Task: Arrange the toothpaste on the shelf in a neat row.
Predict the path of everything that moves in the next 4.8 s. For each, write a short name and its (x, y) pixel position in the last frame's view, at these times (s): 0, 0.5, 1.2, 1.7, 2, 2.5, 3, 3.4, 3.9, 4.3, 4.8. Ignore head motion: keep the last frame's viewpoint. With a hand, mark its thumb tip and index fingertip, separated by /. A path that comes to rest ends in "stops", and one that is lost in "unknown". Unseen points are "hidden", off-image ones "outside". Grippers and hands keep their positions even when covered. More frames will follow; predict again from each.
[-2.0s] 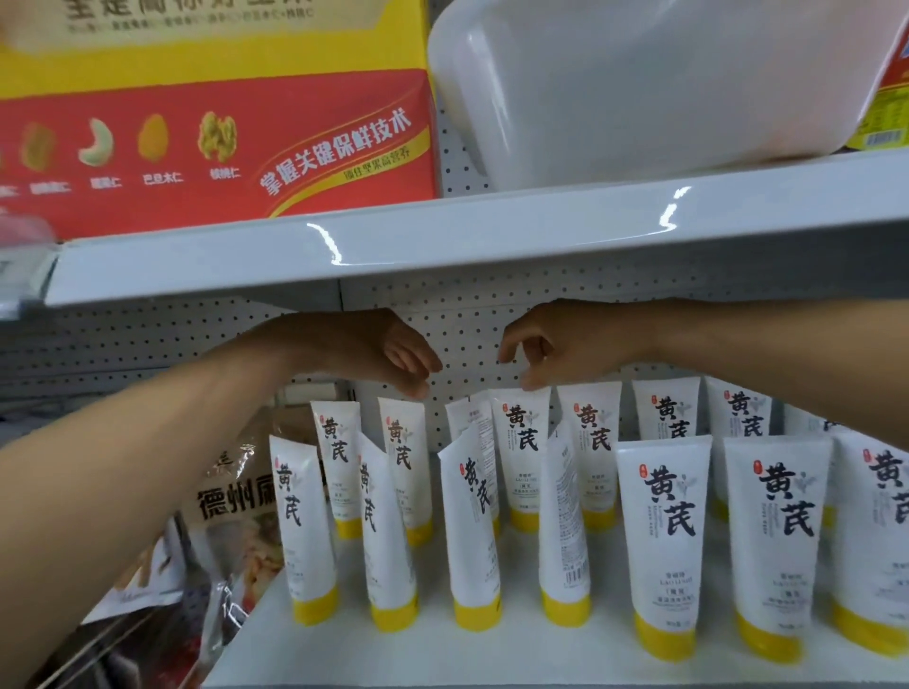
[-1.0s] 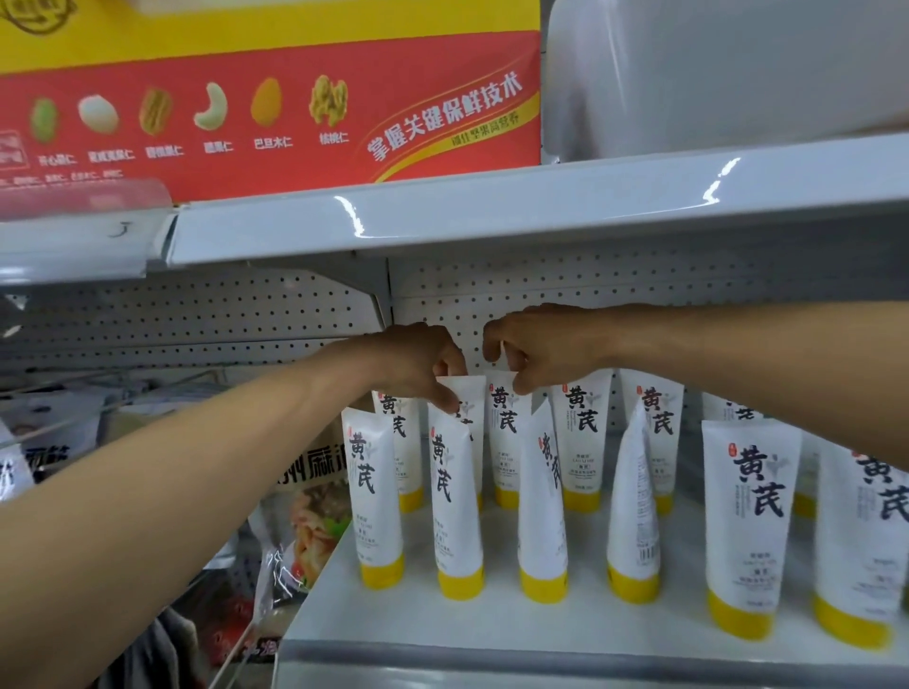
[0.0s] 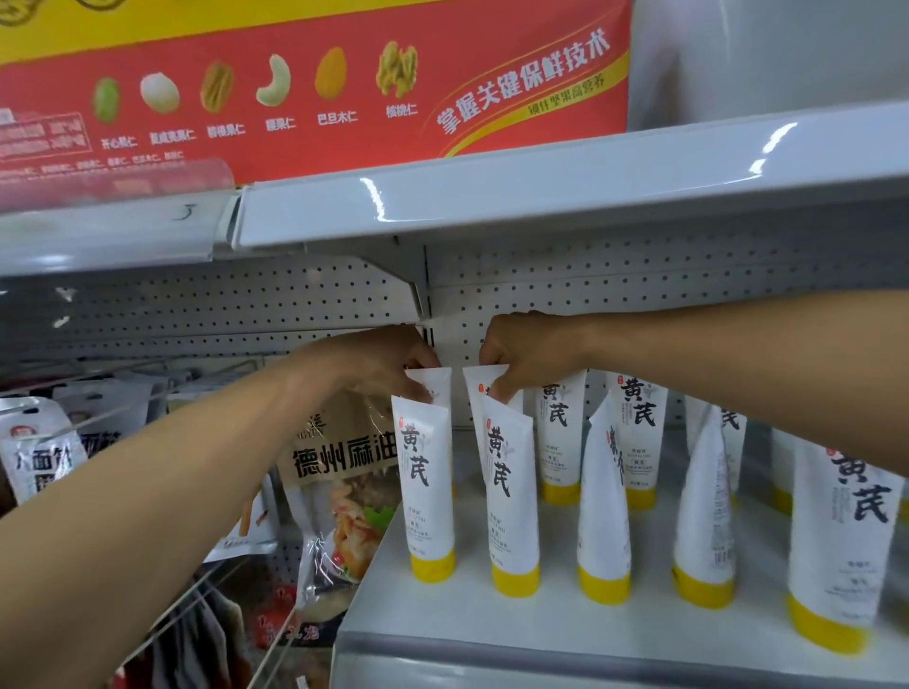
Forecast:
left hand: (432, 402)/(441, 395) (430, 405)/(436, 395) (499, 399)/(502, 385) (498, 395)/(497, 385) (549, 383)/(548, 358) (557, 390)/(557, 383) (508, 397)/(503, 381) (495, 400)/(495, 388) (512, 384)/(509, 365) (503, 340)/(503, 319) (450, 542)/(407, 471)
right hand: (486, 400)/(496, 393) (483, 395)/(485, 384) (546, 393)/(573, 378) (555, 391)/(556, 380) (616, 383)/(610, 356) (628, 399)/(627, 385) (579, 387)/(571, 363) (551, 391)/(549, 379) (553, 370)/(537, 347) (633, 360)/(606, 324) (714, 586)/(680, 557)

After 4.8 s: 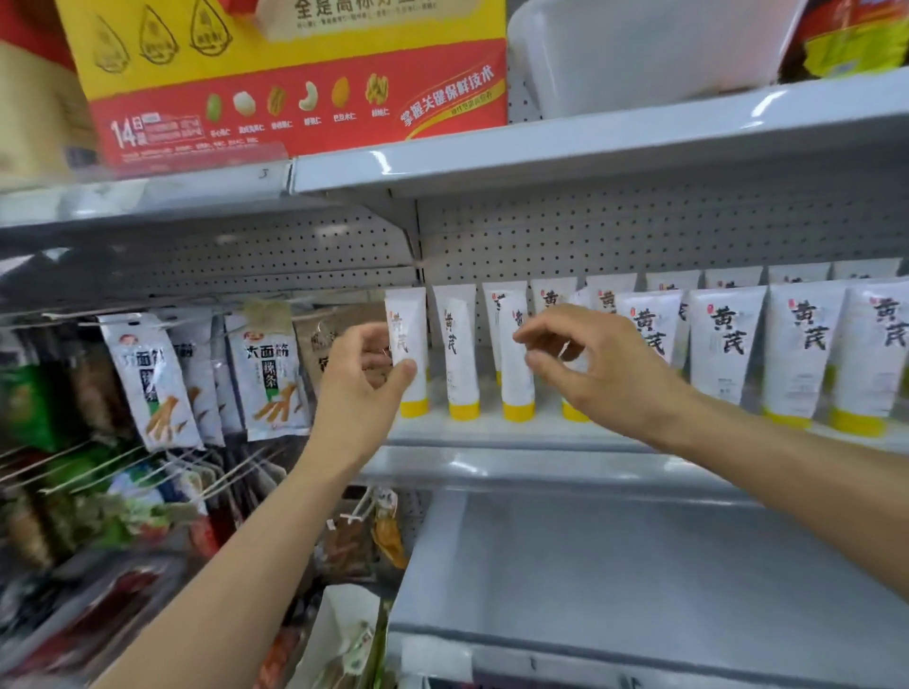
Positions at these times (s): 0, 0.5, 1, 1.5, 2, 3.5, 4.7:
white tube with yellow cap: (408, 351) (401, 352) (381, 354) (373, 355) (364, 363) stops
white tube with yellow cap: (459, 358) (458, 356) (442, 357) stops
white tube with yellow cap: (575, 384) (575, 384) (575, 384) (575, 384) (575, 384) (561, 360) (563, 353)
left hand: (411, 355)/(389, 323) (423, 392)/(387, 346) (409, 395)/(383, 372) (411, 397)/(384, 365) (455, 336)/(456, 309) (505, 308)/(512, 295) (530, 436)/(523, 390)
right hand: (530, 356)/(515, 343) (460, 399)/(477, 384) (427, 399)/(457, 383) (425, 404)/(446, 387) (536, 336)/(526, 332) (558, 315)/(550, 311) (536, 436)/(538, 406)

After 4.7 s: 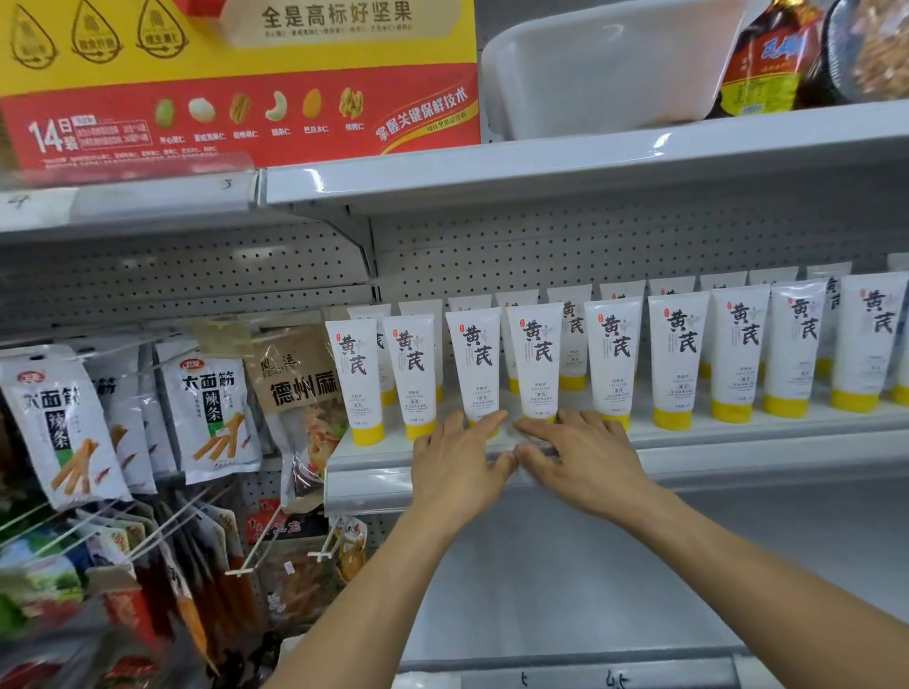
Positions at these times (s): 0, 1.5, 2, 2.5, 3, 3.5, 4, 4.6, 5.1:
left hand: (512, 445)/(500, 401) (383, 417)/(340, 400) (381, 422)/(347, 409) (437, 436)/(432, 390) (440, 429)/(439, 397) (445, 436)/(439, 398) (563, 464)/(551, 431) (658, 427)/(632, 397) (660, 427)/(633, 398)
right hand: (520, 444)/(515, 415) (449, 434)/(452, 407) (447, 437)/(452, 414) (478, 431)/(473, 422) (516, 428)/(513, 407) (516, 434)/(514, 414) (637, 449)/(627, 446) (707, 435)/(664, 406) (748, 429)/(706, 414)

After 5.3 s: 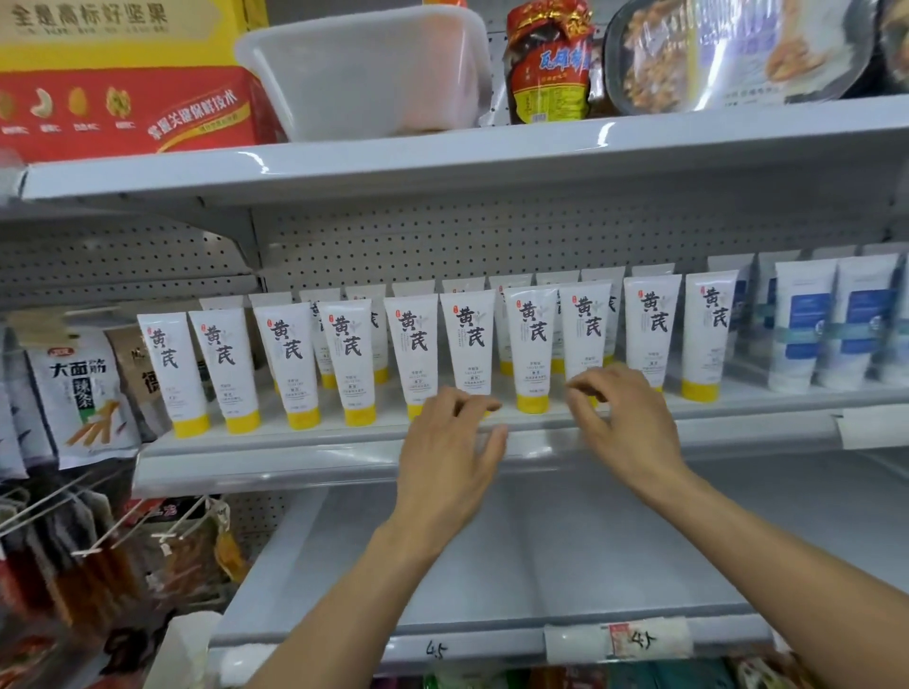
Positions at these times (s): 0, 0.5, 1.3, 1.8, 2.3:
left hand: (500, 424)/(493, 402) (550, 413)/(550, 381) (618, 420)/(601, 392) (700, 408)/(670, 377) (702, 402)/(665, 378)
right hand: (573, 394)/(569, 398) (572, 393)/(559, 382) (656, 385)/(664, 387) (686, 386)/(707, 365) (700, 381)/(718, 363)

